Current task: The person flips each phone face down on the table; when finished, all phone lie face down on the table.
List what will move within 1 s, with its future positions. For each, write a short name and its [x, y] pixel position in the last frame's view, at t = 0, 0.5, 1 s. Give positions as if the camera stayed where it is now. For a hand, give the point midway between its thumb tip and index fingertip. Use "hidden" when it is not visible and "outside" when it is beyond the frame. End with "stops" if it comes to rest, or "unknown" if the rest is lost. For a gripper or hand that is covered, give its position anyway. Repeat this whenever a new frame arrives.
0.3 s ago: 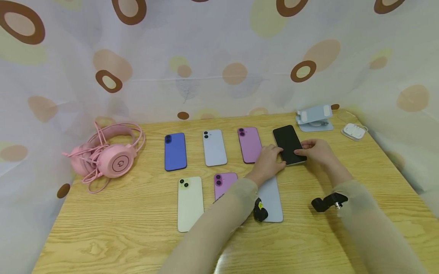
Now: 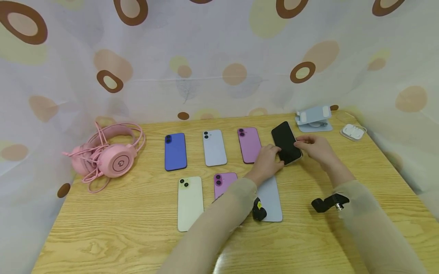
smartphone with black screen: [287, 142] [280, 141] [272, 144]
left hand: [284, 155] [285, 147] [275, 148]
right hand: [297, 140] [289, 138] [280, 150]

